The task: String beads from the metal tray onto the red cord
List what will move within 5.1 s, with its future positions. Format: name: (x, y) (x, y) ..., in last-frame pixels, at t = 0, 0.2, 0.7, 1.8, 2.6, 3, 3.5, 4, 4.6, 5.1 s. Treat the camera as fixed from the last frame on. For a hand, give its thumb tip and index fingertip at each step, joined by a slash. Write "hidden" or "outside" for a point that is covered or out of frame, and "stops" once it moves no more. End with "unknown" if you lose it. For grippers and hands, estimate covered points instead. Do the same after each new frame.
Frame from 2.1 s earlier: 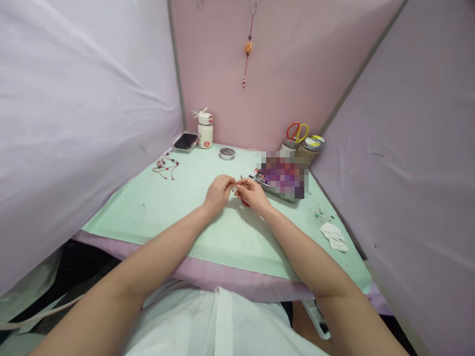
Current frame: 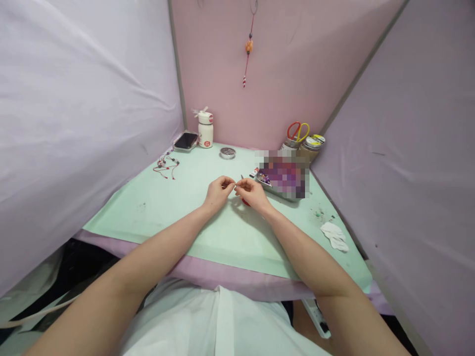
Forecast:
right hand: (236, 188)/(237, 186) (234, 189)/(237, 186) (238, 184)/(237, 184) (245, 184)/(250, 183) (243, 185)/(248, 185) (244, 183)/(246, 184) (241, 185)/(239, 188) (241, 181)/(238, 182) (239, 189)/(240, 192) (237, 190)/(238, 196)

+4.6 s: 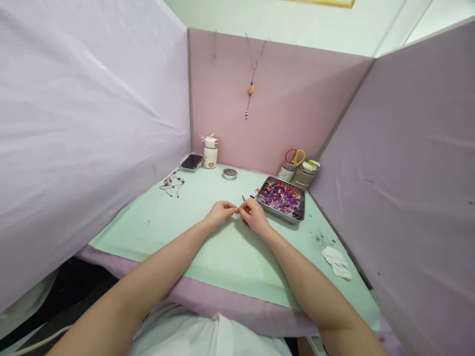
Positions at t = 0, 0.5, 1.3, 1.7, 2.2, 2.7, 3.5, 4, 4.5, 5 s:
left hand: (239, 210)/(238, 211) (238, 211)/(236, 212) (237, 211)/(233, 210) (237, 209)/(232, 208) (239, 206)/(236, 206) (238, 205)/(238, 205) (238, 209)/(240, 210) (238, 207)/(238, 209) (237, 206)/(234, 202) (238, 209)/(237, 209)

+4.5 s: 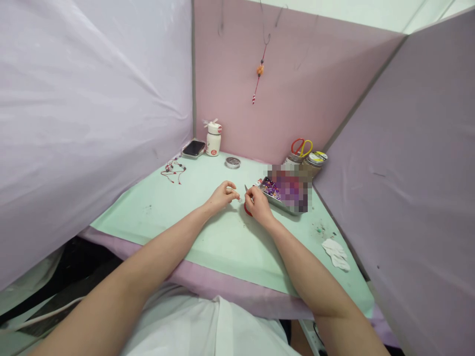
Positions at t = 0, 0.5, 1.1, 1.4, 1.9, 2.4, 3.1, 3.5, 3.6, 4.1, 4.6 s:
left hand: (239, 195)/(237, 190) (240, 198)/(239, 198) (241, 198)/(241, 199) (241, 197)/(240, 197) (241, 198)/(238, 198) (241, 199)/(236, 199) (241, 197)/(236, 197) (238, 197)/(237, 197) (238, 196)/(238, 197) stops

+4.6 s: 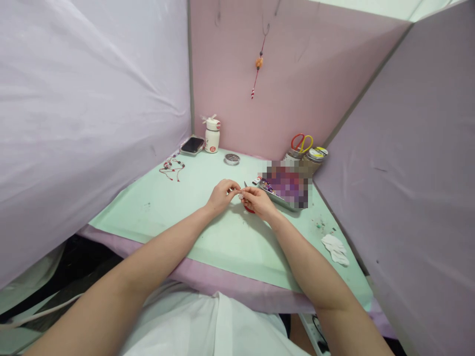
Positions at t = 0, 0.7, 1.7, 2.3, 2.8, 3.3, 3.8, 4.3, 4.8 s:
red-handled scissors: (249, 201) (249, 201) (249, 199) (240, 192) stops
small clear beaded piece: (240, 195) (240, 196) (228, 178) (222, 173) (226, 177) (228, 178) (225, 174) (226, 178) (228, 181)
left hand: (239, 190)/(240, 192) (243, 193)/(240, 195) (228, 177)/(226, 174) (220, 172)/(219, 170) (228, 179)/(228, 175) (229, 179)/(228, 175) (228, 177)/(226, 172) (231, 181)/(230, 177) (233, 184)/(231, 180)
right hand: (240, 192)/(241, 194) (250, 190)/(251, 192) (251, 203)/(254, 204) (235, 197)/(241, 195) (236, 197)/(243, 195) stops

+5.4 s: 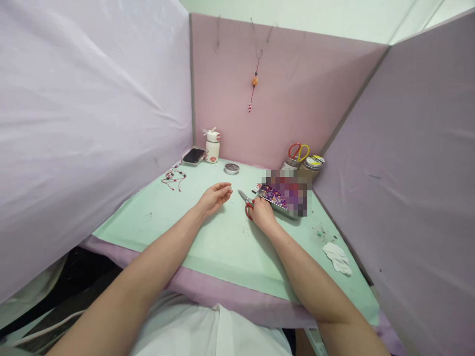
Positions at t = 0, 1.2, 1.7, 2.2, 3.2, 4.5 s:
small clear beaded piece: (230, 191) (236, 208) (238, 207) stops
red cord: hidden hidden hidden hidden (206, 250) (216, 243)
left hand: (231, 188)/(230, 185) (237, 207)/(241, 204) (241, 208)/(242, 205) (242, 208)/(243, 202) (234, 199)/(237, 196) (238, 203)/(242, 187)
right hand: (252, 206)/(252, 203) (303, 177)/(299, 176) (290, 179)/(288, 179) (287, 187)/(286, 189) (211, 244)/(208, 245) (244, 194)/(243, 195)

